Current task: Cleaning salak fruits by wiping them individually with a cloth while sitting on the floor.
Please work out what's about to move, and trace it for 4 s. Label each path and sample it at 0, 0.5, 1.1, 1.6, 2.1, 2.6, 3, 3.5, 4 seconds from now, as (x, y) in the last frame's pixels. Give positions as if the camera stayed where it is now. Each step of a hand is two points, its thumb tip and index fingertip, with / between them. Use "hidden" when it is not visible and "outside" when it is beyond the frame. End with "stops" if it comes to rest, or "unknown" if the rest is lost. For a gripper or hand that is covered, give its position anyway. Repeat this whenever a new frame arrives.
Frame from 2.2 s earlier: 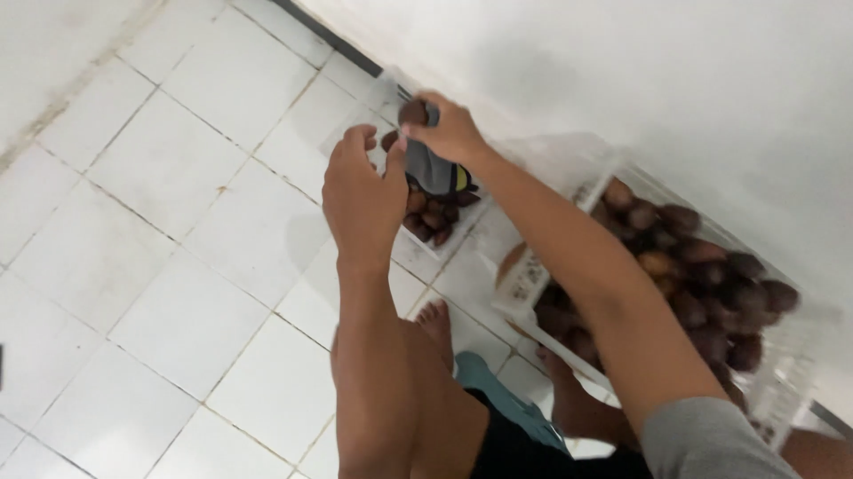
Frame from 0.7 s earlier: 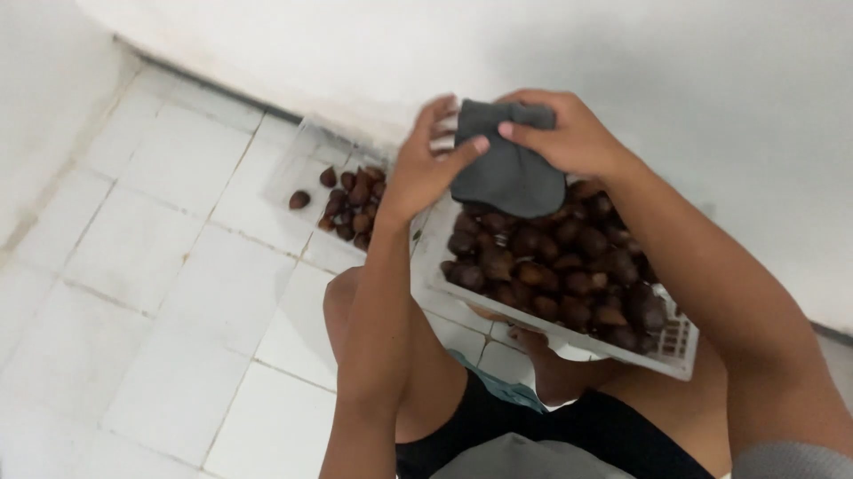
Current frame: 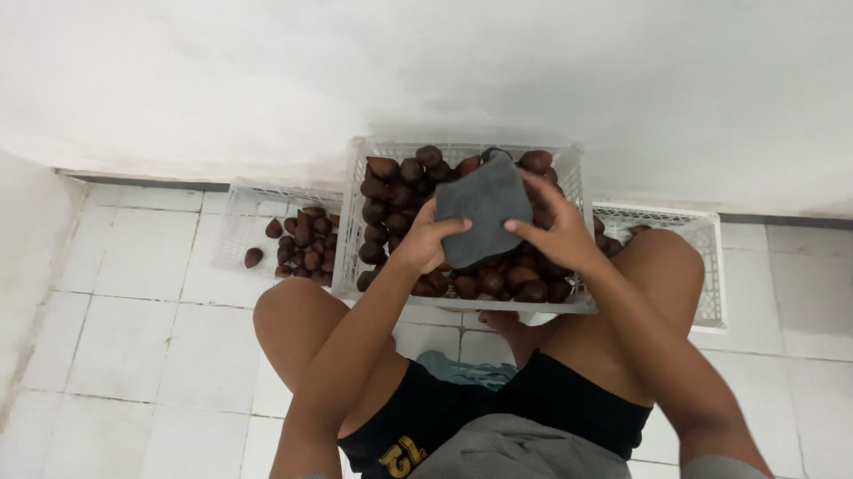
grey cloth: (481, 212) (477, 225) (478, 230) (465, 216) (467, 213) (482, 224) (497, 236) (511, 244) (532, 219)
left hand: (470, 222)/(470, 197) (473, 210)/(462, 206) (463, 197)/(462, 199) (437, 191)/(439, 196) (443, 193)/(442, 194) (461, 207)/(458, 205) (479, 216)/(477, 207) (482, 219)/(476, 219) (451, 230)/(448, 223)
right hand: (502, 228)/(514, 175) (489, 254)/(480, 229) (509, 253)/(505, 228) (524, 232)/(513, 217) (526, 219)/(531, 217) (509, 236)/(502, 213) (513, 239)/(508, 223) (524, 240)/(526, 219) (541, 219)/(547, 202)

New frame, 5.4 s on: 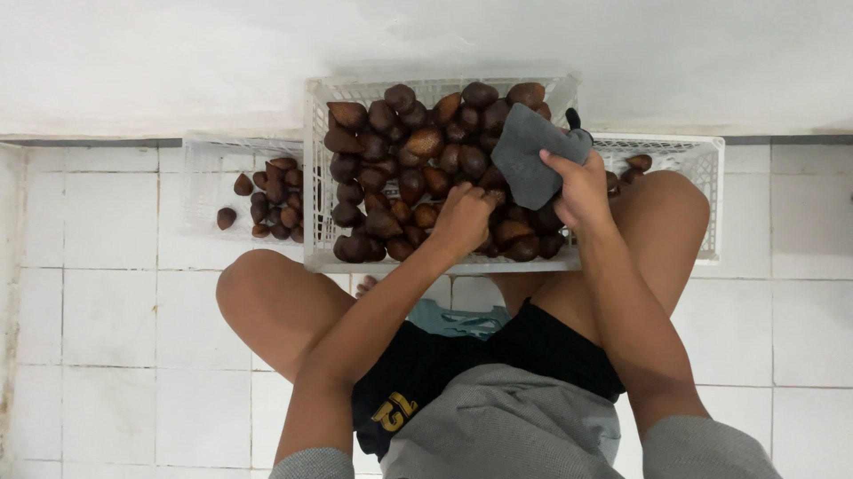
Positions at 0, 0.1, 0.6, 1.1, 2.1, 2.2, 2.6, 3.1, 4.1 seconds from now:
grey cloth: (536, 154) (536, 154) (537, 154) (489, 176) (472, 178) (484, 169) (512, 180) (509, 159) (501, 180)
brown salak fruit: hidden hidden hidden (455, 177) (446, 178) (458, 176) (474, 171) (457, 168) (454, 169)
left hand: (483, 215)/(487, 210) (491, 214)/(498, 201) (495, 231)/(508, 206) (474, 191)/(467, 168) (464, 187)/(452, 170) (468, 191)/(455, 166) (465, 185)/(470, 148) (464, 183)/(437, 143) (472, 171)/(451, 131)
right hand: (541, 150)/(551, 135) (541, 150)/(551, 136) (542, 150)/(558, 134) (496, 200)/(498, 145) (477, 191)/(479, 147) (486, 180)/(486, 147) (516, 178)/(523, 153) (510, 170)/(516, 137) (499, 185)/(509, 157)

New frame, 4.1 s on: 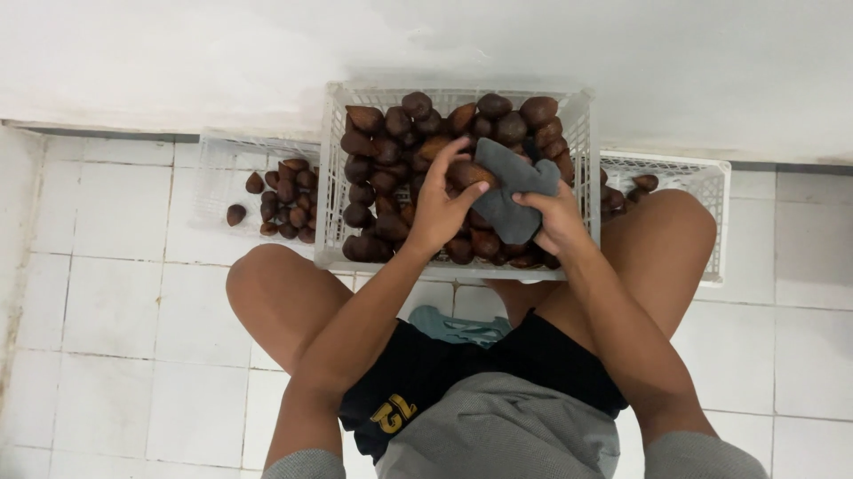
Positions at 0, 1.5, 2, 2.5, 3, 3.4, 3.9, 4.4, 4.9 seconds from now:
grey cloth: (514, 190) (507, 188) (506, 180) (504, 180) (516, 192) (501, 169) (524, 168) (513, 189) (500, 172)
brown salak fruit: (471, 176) (478, 177) (478, 180) (481, 181) (492, 181) (479, 182) (485, 177) (483, 178) (480, 186)
left hand: (488, 179)/(470, 139) (480, 195)/(466, 141) (481, 192)/(476, 169) (480, 195)/(481, 160) (491, 193)/(488, 163) (488, 195)/(482, 170) (488, 192)/(475, 160) (488, 191)/(478, 160) (485, 199)/(481, 172)
right hand: (512, 195)/(523, 169) (511, 194)/(507, 176) (505, 199)/(512, 175) (498, 187)/(510, 151) (542, 154)/(509, 155) (491, 186)/(509, 155) (525, 170)/(532, 152) (528, 156)/(517, 164) (496, 182)/(509, 155)

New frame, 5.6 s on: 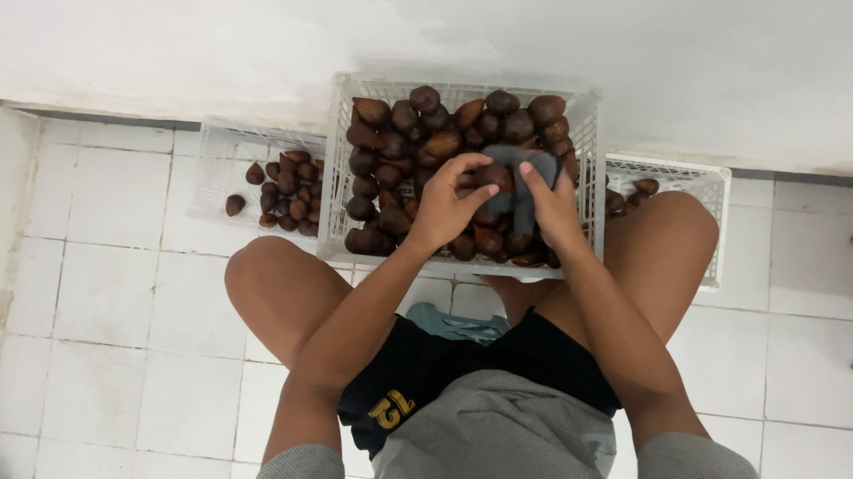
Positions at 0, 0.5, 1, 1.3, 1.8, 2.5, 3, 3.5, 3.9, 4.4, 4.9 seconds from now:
grey cloth: (521, 184) (507, 162) (520, 185) (508, 172) (523, 200) (523, 174) (524, 207) (526, 171) (496, 176) (526, 207) (535, 164)
brown salak fruit: (493, 180) (486, 178) (493, 176) (484, 176) (506, 190) (488, 179) (507, 196) (496, 183) (474, 183) (510, 194) (500, 188)
left hand: (495, 185)/(488, 157) (490, 194)/(479, 161) (502, 194)/(487, 157) (491, 188)/(475, 150) (499, 203)/(507, 171) (487, 194)/(485, 162) (505, 209)/(513, 173) (498, 197)/(503, 164) (483, 199)/(482, 168) (504, 208)/(511, 175) (503, 205)/(501, 160)
right hand: (524, 166)/(532, 159) (501, 180)/(512, 152) (526, 157)/(525, 162) (496, 201)/(525, 153) (529, 158)/(519, 167) (503, 204)/(536, 159) (525, 168)/(514, 175) (509, 171)/(536, 150) (480, 207)/(501, 167) (530, 160)/(507, 173) (536, 162)/(548, 148)

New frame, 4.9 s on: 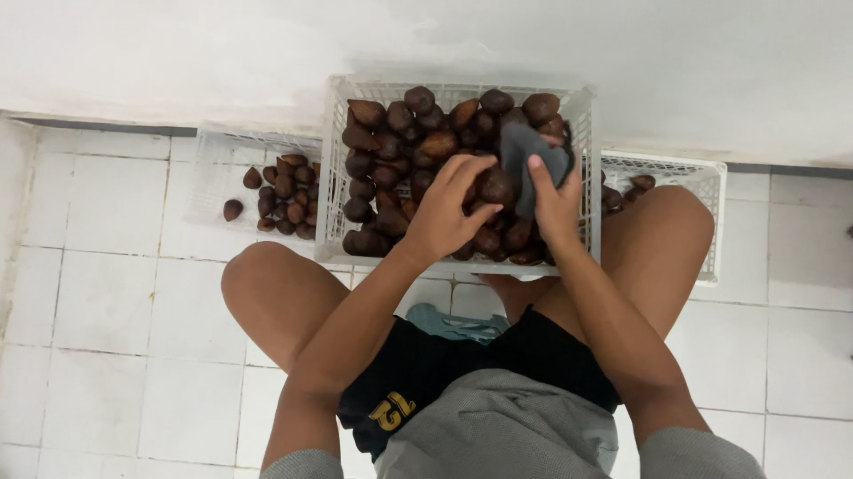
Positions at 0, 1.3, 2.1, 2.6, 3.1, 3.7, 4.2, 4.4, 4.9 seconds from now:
grey cloth: (530, 162) (530, 157) (519, 207) (518, 175) (501, 168) (534, 164) (513, 184) (513, 178) (471, 159)
brown salak fruit: (496, 186) (482, 176) (507, 200) (496, 190) (481, 185) (496, 175) (482, 168) (486, 169) (448, 156)
left hand: (500, 203)/(496, 159) (482, 197)/(479, 152) (498, 211)/(516, 172) (504, 206)/(492, 176) (485, 204)/(473, 165) (492, 185)/(493, 149) (477, 176)/(463, 164) (487, 191)/(464, 179) (419, 174)/(421, 161)
right hand: (532, 160)/(543, 146) (522, 174)/(546, 142) (517, 165)/(506, 173) (505, 158)/(516, 158) (497, 181)/(509, 154) (547, 138)/(548, 136) (519, 144)/(517, 151) (510, 163)/(517, 156) (458, 149)/(454, 138)

